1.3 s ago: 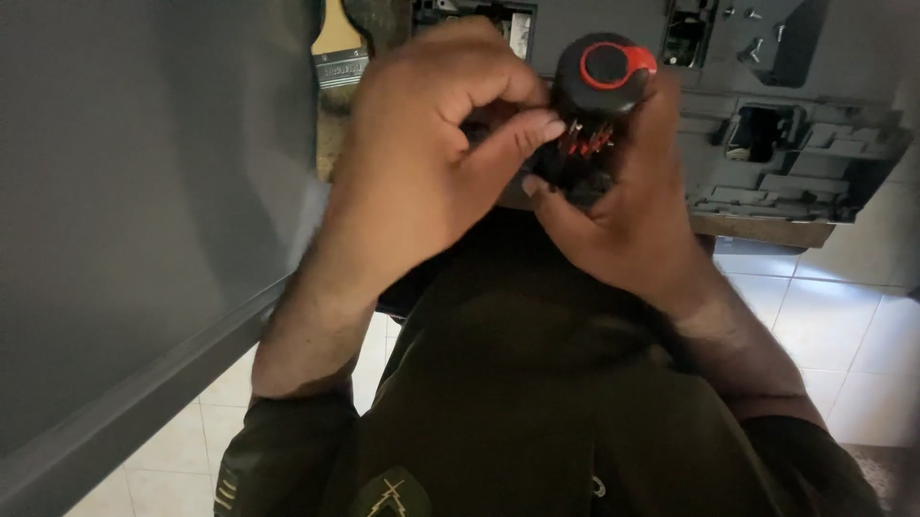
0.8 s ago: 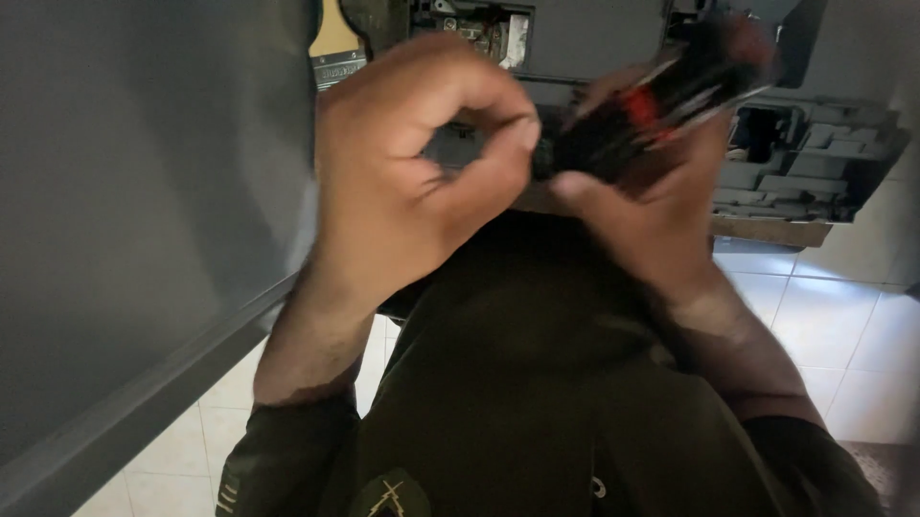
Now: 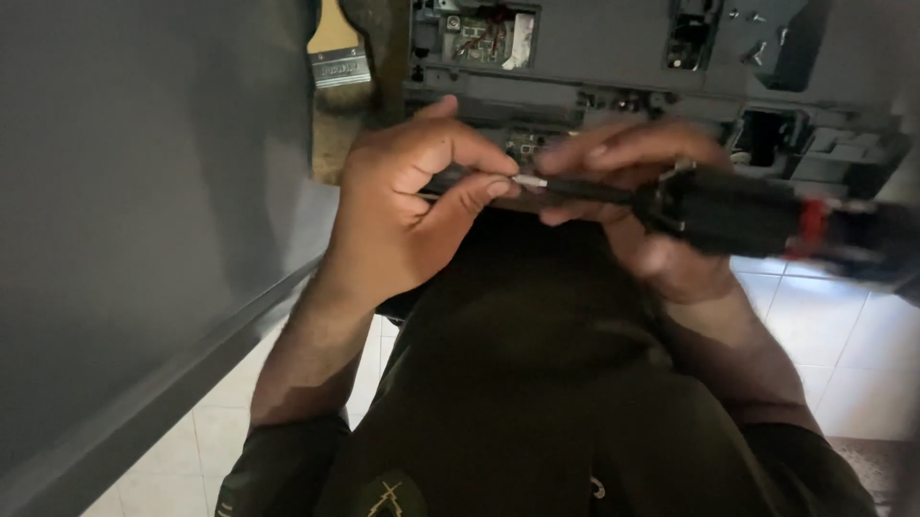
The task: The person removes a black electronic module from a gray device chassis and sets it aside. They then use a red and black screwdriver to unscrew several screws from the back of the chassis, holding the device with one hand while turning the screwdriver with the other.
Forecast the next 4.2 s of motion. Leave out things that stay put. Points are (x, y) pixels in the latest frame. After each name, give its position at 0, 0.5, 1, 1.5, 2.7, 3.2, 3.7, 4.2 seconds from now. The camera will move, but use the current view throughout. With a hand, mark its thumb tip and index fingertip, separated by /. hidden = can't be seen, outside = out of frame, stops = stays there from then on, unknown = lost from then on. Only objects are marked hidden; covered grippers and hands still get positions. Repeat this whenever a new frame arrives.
red and black screwdriver: (747, 215) (670, 147) (642, 142) (637, 139) (634, 144) (633, 149) (653, 141) (636, 144)
left hand: (508, 172)/(507, 172) (465, 213)/(445, 194) (464, 201)/(456, 194) (467, 203)/(460, 189) (465, 204)/(454, 196) (464, 197)/(454, 192) (471, 205)/(456, 193) (470, 192)/(458, 187)
right hand: (638, 252)/(598, 153) (548, 180)/(551, 164) (516, 174)/(523, 167) (513, 174)/(521, 169) (510, 175)/(515, 170) (511, 183)/(520, 167) (522, 176)/(529, 164) (513, 176)/(521, 167)

